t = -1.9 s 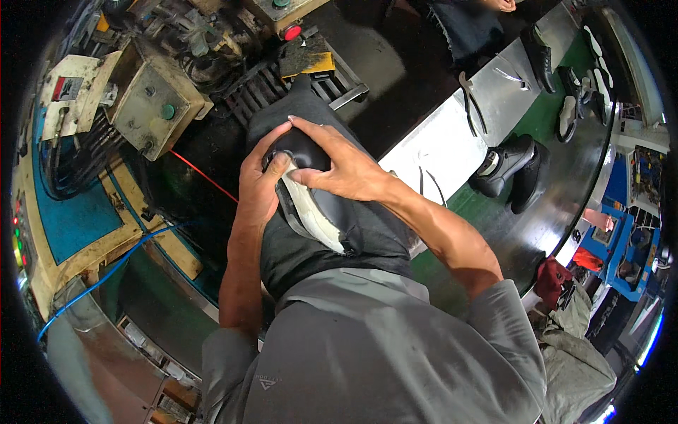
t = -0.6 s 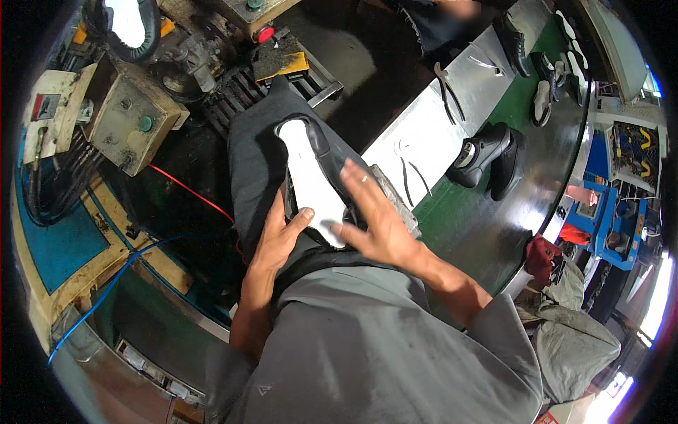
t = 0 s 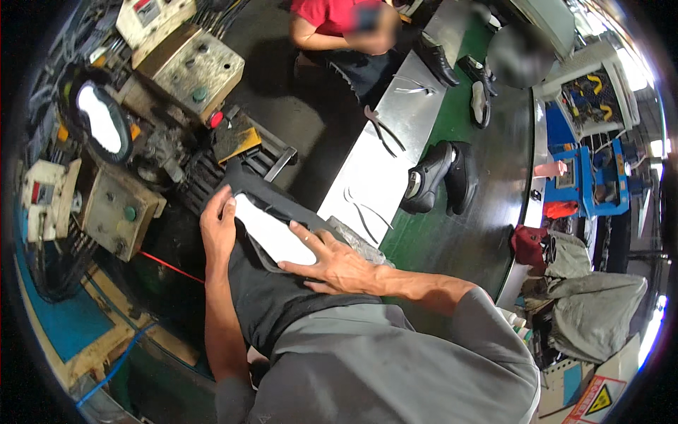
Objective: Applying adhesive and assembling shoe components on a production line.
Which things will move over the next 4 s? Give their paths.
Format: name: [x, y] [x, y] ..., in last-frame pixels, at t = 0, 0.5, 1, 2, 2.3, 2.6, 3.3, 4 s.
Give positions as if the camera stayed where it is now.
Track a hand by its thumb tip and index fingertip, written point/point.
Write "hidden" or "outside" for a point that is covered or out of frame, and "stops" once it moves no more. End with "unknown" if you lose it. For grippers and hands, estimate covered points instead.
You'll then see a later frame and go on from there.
black shoe with white insole: [275, 231] [288, 202] [128, 111] [101, 112] [95, 108] [80, 94] [73, 83] hidden
black shoe with white insole: [102, 120] [102, 120] [82, 142] [142, 275] [148, 257] [159, 226] [149, 224] [166, 255]
left hand: [232, 200]/[223, 183] [132, 193]/[137, 187] [79, 168]/[96, 146] [167, 306]/[165, 271] [173, 289]/[175, 254] [182, 261]/[187, 235] [181, 261]/[186, 231] [208, 280]/[196, 239]
right hand: [311, 281]/[283, 265] [315, 263]/[293, 234] [165, 170]/[133, 140] [126, 152]/[102, 134] [118, 149]/[95, 133] [92, 121]/[78, 111] [82, 112]/[68, 96] [191, 194]/[184, 177]

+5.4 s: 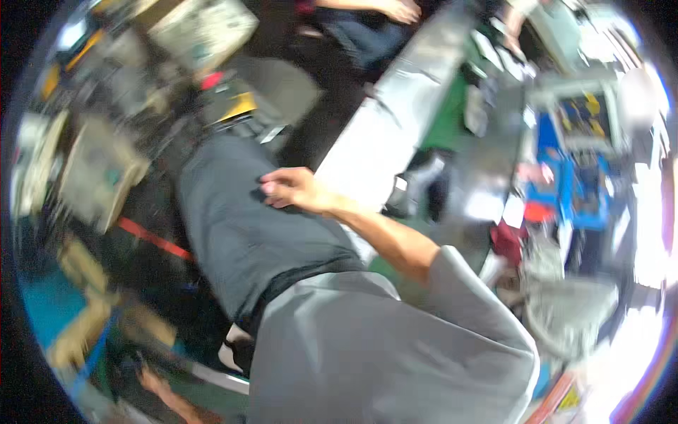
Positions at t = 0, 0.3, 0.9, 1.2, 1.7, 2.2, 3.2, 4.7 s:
black shoe with white insole: [131, 369] [121, 344] stops
black shoe with white insole: [415, 182] [415, 182] [422, 185] [358, 192] [271, 205] [266, 201] [276, 221] [269, 208]
left hand: [145, 355]/[139, 350] [162, 298]/[156, 287] [226, 189]/[225, 175] [322, 161]/[327, 149] [262, 189]/[240, 164] [253, 187]/[233, 172] [241, 187]/[234, 164] [238, 165]/[236, 157]
right hand: [279, 184]/[276, 179] [417, 193]/[420, 192] [423, 171]/[425, 168] [362, 226]/[344, 201] [300, 202]/[283, 193] [298, 212]/[291, 188] [269, 196]/[264, 166] [298, 257]/[273, 224]

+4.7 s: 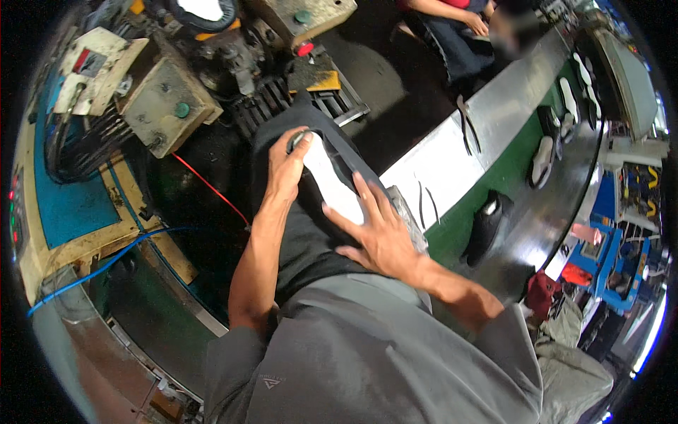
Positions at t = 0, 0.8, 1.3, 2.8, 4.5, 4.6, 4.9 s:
black shoe with white insole: [201, 11] [197, 2] [148, 131] [232, 138] [196, 230] [194, 231] [189, 233]
black shoe with white insole: [332, 185] [336, 74] outside outside hidden hidden hidden
left hand: [310, 138]/[309, 131] outside [129, 161]/[176, 123] [221, 158]/[241, 143] [221, 249]/[227, 210] [220, 253]/[225, 212] [209, 256]/[224, 214]
right hand: [344, 241]/[331, 202] [348, 150]/[331, 109] [210, 37]/[189, 13] outside [248, 256]/[244, 196] [249, 261]/[242, 200] [265, 251]/[249, 209]

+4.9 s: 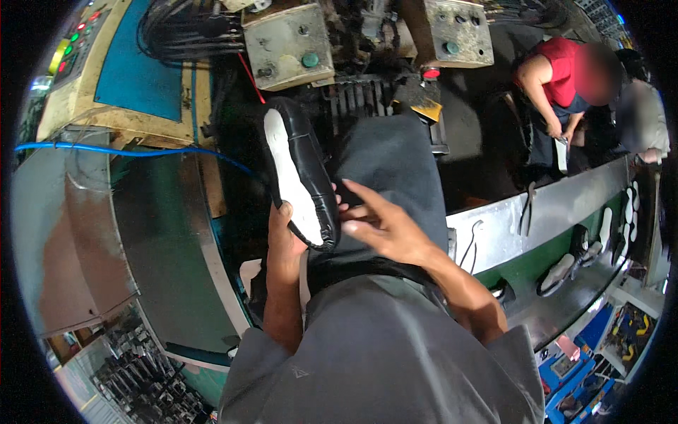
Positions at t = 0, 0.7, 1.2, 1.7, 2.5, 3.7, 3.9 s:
black shoe with white insole: [300, 175] [176, 171] stops
black shoe with white insole: [502, 294] [502, 294] [488, 314] [520, 291] [459, 225] [462, 219] [461, 220]
left hand: [287, 205]/[314, 174] [198, 168]/[195, 159] [329, 138]/[328, 129] [494, 200]/[491, 203] [421, 168]/[418, 138] [427, 165]/[428, 148] [418, 165]/[420, 150]
right hand: [348, 230]/[348, 184] [479, 238]/[491, 234] [469, 317]/[475, 318] [471, 305]/[482, 296] [412, 190]/[432, 150] [428, 183]/[440, 148] [434, 180]/[441, 149]

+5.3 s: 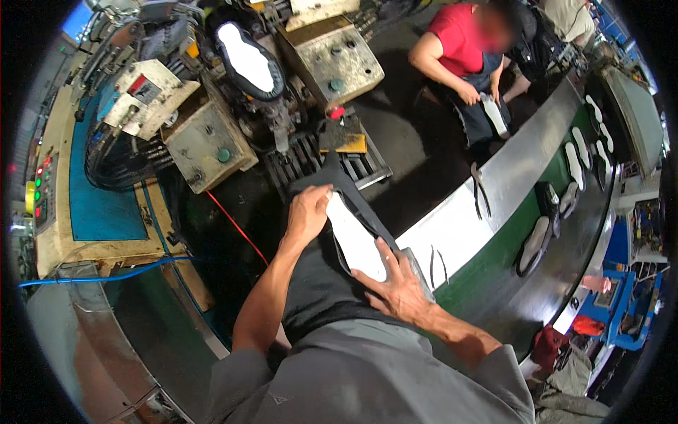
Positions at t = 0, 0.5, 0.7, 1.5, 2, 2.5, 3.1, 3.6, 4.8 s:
black shoe with white insole: [248, 59] [245, 63] [223, 81] [242, 242] [269, 221] [269, 199] [244, 188] [244, 262] [179, 311]
black shoe with white insole: [360, 238] [354, 131] [266, 48] [215, 44] [211, 19] outside hidden hidden hidden
left hand: [328, 195]/[330, 188] [233, 51]/[240, 55] [213, 84]/[224, 80] [216, 249]/[252, 232] [247, 220]/[272, 210] [245, 197]/[277, 192] [228, 192]/[251, 180] [241, 276]/[241, 255] [180, 311]/[177, 310]
right hand: [371, 296]/[355, 272] [363, 219]/[354, 175] [301, 139]/[277, 94] [253, 105]/[235, 69] [229, 69]/[213, 41] [216, 48]/[205, 24] [280, 186]/[279, 182] [255, 266]/[260, 245] [306, 248]/[304, 244]

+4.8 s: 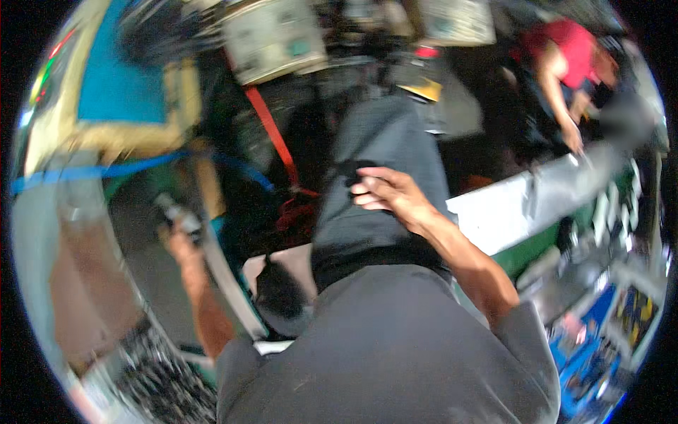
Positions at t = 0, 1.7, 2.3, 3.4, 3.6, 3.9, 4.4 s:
black shoe with white insole: hidden [421, 160] [379, 188] [380, 196] [388, 193] [391, 195] [387, 178]
left hand: [179, 217]/[175, 215] [435, 176]/[436, 147] [414, 157]/[411, 123] [415, 154]/[421, 130] [417, 147]/[420, 128] [413, 154]/[412, 136] [404, 205]/[400, 173]
right hand: [367, 179]/[360, 173] [459, 194]/[460, 177] [409, 190]/[430, 138] [405, 177]/[424, 127] [426, 166]/[432, 130] [426, 164]/[430, 135] [408, 251]/[427, 209]

